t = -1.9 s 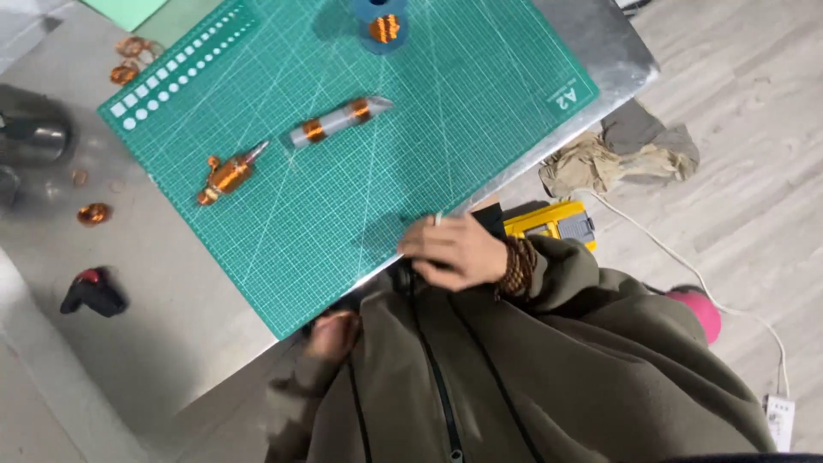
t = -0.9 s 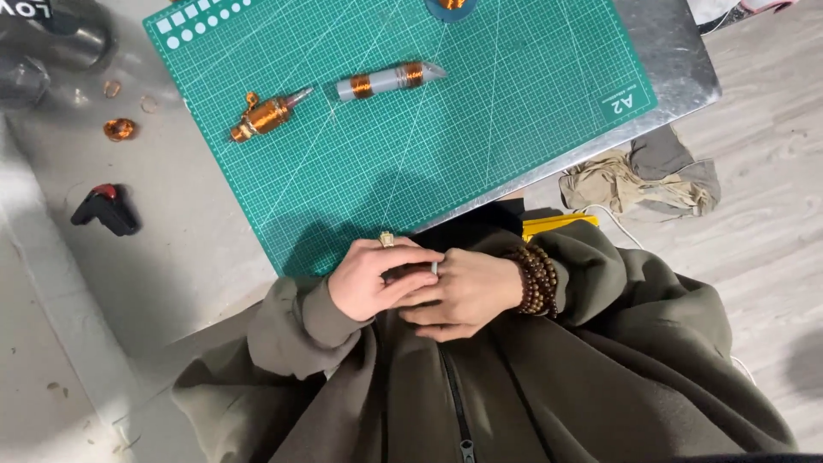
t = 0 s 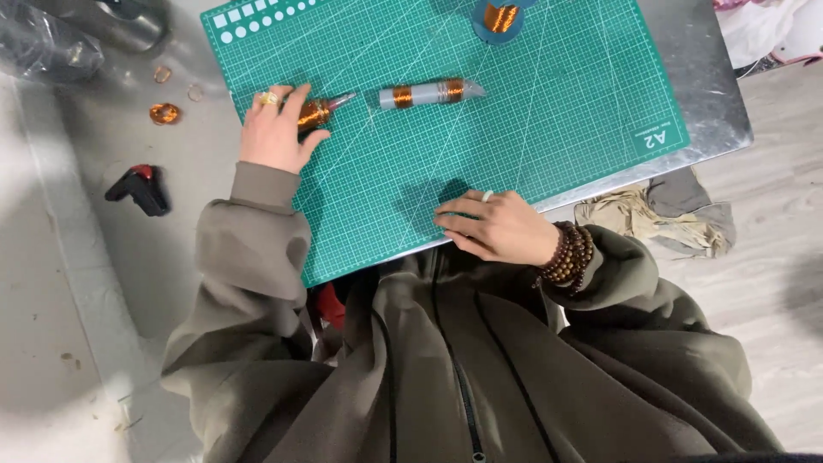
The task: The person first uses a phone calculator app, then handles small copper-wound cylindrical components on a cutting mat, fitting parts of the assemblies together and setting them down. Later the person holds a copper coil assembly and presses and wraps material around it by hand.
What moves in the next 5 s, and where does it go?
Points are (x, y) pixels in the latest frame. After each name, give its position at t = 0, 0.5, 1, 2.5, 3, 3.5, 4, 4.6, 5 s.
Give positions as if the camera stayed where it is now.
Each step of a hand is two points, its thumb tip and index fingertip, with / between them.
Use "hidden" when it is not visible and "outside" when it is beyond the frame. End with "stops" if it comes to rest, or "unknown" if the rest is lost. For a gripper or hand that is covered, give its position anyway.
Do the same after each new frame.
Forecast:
copper-wound tool with metal tip: (310, 114) (309, 113) (300, 112) (374, 162) (380, 166) (365, 162) (341, 161) (337, 159) (348, 176)
thin copper wire strand: hidden hidden hidden hidden (429, 149) (443, 136) (490, 110) (497, 106) (486, 133)
left hand: (327, 129)/(305, 87) (325, 126)/(303, 91) (313, 122)/(299, 101) (393, 181)/(378, 141) (400, 182)/(386, 142) (386, 178)/(371, 140) (364, 174)/(348, 138) (359, 173)/(342, 137) (374, 192)/(361, 152)
right hand: (446, 235)/(437, 223) (437, 213)/(425, 202) (423, 179)/(414, 169) (429, 164)/(430, 138) (421, 163)/(419, 148) (477, 108)/(469, 107) (625, 49)/(627, 55) (625, 65)/(624, 64) (604, 74)/(600, 73)

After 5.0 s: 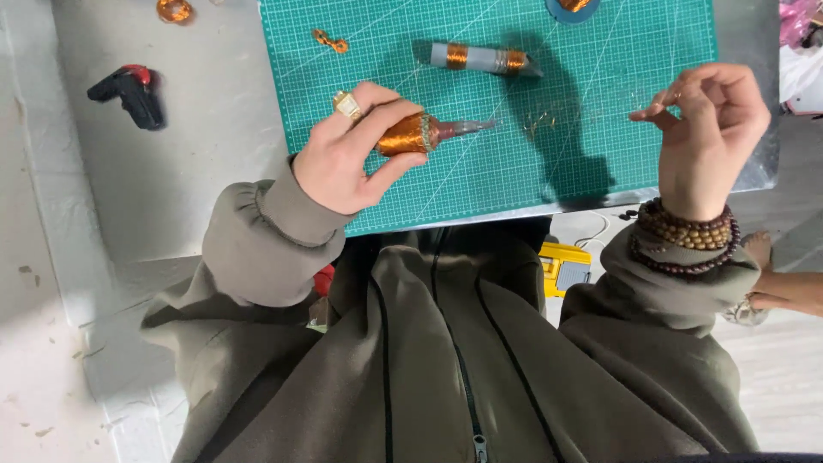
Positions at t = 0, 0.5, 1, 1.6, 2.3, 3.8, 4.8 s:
copper-wound tool with metal tip: (408, 134) (432, 141) (427, 147) (419, 146) (409, 133) (415, 81) (408, 81)
thin copper wire strand: (553, 118) (524, 150) (492, 145) (583, 82) (594, 108) (514, 65) (515, 88)
left hand: (422, 158)/(417, 110) (426, 147)/(447, 141) (441, 159)/(440, 124) (433, 167)/(427, 123) (424, 154)/(413, 109) (428, 102)/(426, 62) (424, 102)/(418, 62)
right hand: (683, 83)/(682, 81) (554, 182)/(557, 171) (497, 141)/(506, 145) (716, 64)/(704, 62) (646, 106)/(648, 91) (530, 68)/(531, 71) (583, 121)/(583, 128)

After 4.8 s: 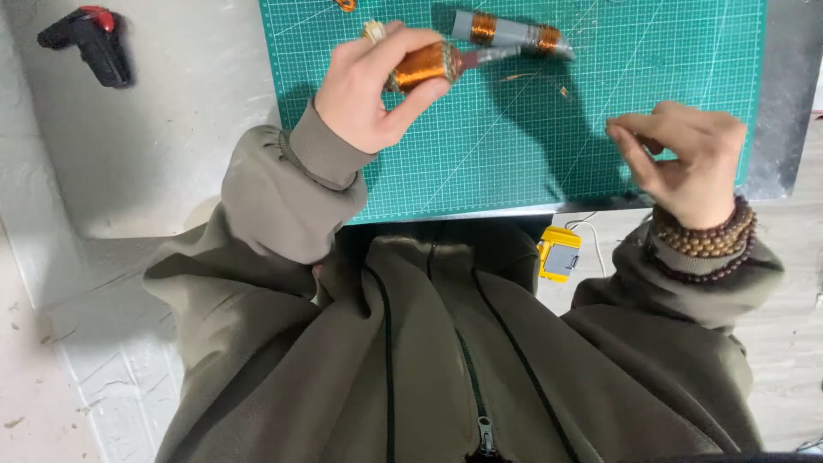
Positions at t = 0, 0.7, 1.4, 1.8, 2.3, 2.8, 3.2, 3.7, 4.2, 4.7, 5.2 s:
copper-wound tool with metal tip: (427, 64) (466, 119) (509, 148) (508, 141) (470, 28) (434, 0) (442, 24) (450, 48) (452, 61) (466, 100) (463, 90)
thin copper wire strand: (547, 82) (606, 67) (604, 40) (592, 37) (585, 26) (580, 17) (546, 26) (507, 36) (471, 44) (489, 44) (488, 44)
left hand: (443, 91)/(441, 42) (476, 142)/(490, 87) (514, 170)/(531, 109) (514, 160)/(525, 112) (472, 31)/(487, 0) (441, 8)/outside (455, 43)/(452, 6) (461, 67)/(456, 19) (461, 77)/(458, 36) (469, 115)/(477, 69) (471, 106)/(479, 60)
right hand: (612, 123)/(610, 131) (645, 105)/(648, 57) (543, 111)/(535, 111) (532, 101)/(529, 104) (498, 42)/(495, 48) (470, 37)/(464, 43) (470, 41)/(475, 53) (469, 38)/(470, 41) (473, 38)/(475, 47) (493, 33)/(496, 51) (491, 34)/(500, 52)

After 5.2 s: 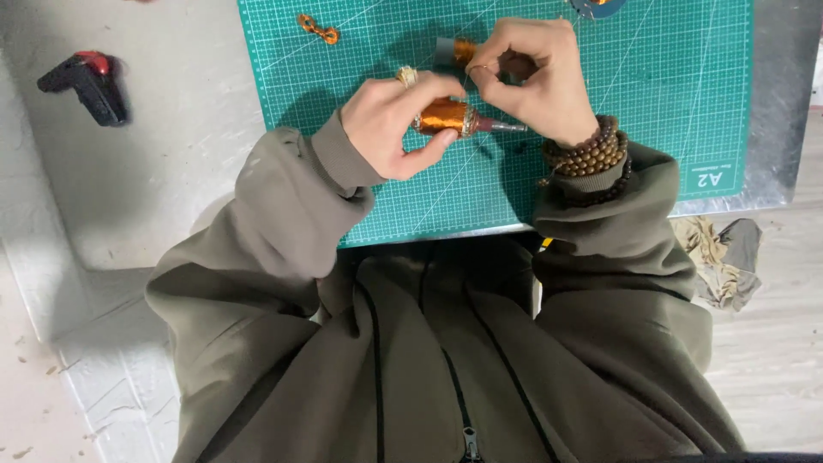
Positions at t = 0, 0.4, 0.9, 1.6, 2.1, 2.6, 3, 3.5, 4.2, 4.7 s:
copper-wound tool with metal tip: (446, 118) (448, 121) (408, 71) (372, 29) (404, 53) (375, 33) (405, 54) (418, 77) (417, 83) (367, 76)
thin copper wire strand: (468, 72) (466, 79) (462, 58) (482, 46) (463, 99) (470, 141) (458, 169) (458, 189) (453, 197) (465, 184)
left hand: (455, 133)/(460, 89) (455, 138)/(465, 89) (403, 81)/(413, 42) (349, 32)/(371, 5) (384, 55)/(405, 27) (348, 39)/(373, 3) (387, 65)/(404, 30) (413, 86)/(427, 52) (406, 87)/(422, 59) (340, 79)/(376, 37)
right hand: (471, 62)/(480, 79) (470, 73)/(470, 86) (466, 78)/(468, 91) (582, 92)/(579, 76) (538, 123)/(539, 75) (653, 90)/(646, 63) (439, 60)/(436, 47) (431, 67)/(435, 75) (433, 61)/(442, 87) (483, 58)/(478, 79)

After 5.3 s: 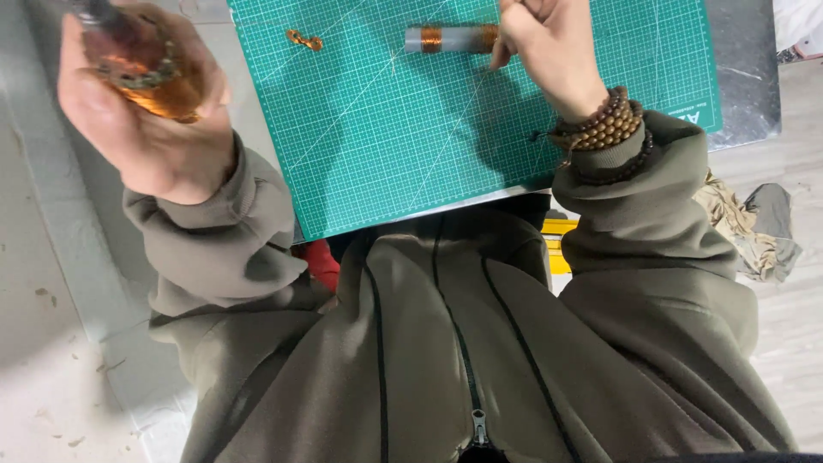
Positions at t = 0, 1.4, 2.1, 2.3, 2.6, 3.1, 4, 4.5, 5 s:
copper-wound tool with metal tip: (150, 75) (2, 129) outside (18, 62) (24, 43) outside (48, 42) (324, 67) (331, 65)
thin copper wire strand: (386, 28) (315, 35) (337, 13) (360, 5) (378, 6) (366, 15) (388, 24) (471, 1) outside
left hand: (100, 84)/(163, 37) outside outside outside/(35, 39) outside/(51, 32) outside (20, 43)/(60, 33) (321, 85)/(312, 40) (335, 72)/(325, 38)
right hand: (505, 10)/(516, 50) outside/(593, 10) outside/(650, 6) outside/(655, 9) (670, 1)/(669, 19) outside/(705, 9) (718, 30)/(721, 48) outside outside

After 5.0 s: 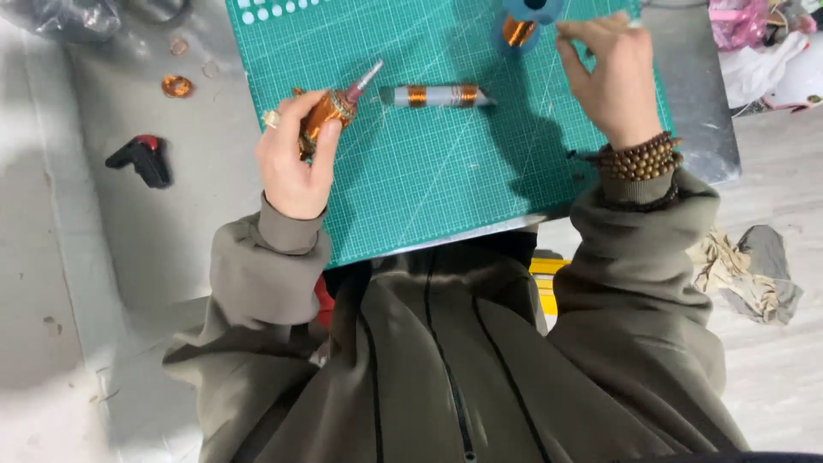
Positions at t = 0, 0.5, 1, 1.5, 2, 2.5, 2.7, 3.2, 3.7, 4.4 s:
copper-wound tool with metal tip: (327, 118) (333, 137) (332, 140) (332, 138) (339, 137) stops
thin copper wire strand: (514, 49) (508, 116) (508, 87) (514, 104) (514, 108) (526, 104) (529, 100) (518, 75) (515, 62) (454, 148)
left hand: (332, 124)/(325, 96) (343, 138)/(332, 126) (348, 139)/(332, 125) (358, 128)/(343, 98) (524, 136)/(524, 93) (491, 109)/(507, 90) (500, 118)/(510, 85) (447, 88)/(472, 93) (392, 72)/(428, 75) (424, 95)/(452, 112)
right hand: (561, 36)/(556, 27) (566, 64)/(561, 38) (547, 70)/(543, 49) (546, 85)/(537, 73) (533, 91)/(527, 69) (578, 84)/(577, 62) (592, 81)/(587, 58) (614, 91)/(614, 74) (600, 102)/(600, 88) (489, 146)/(481, 91)

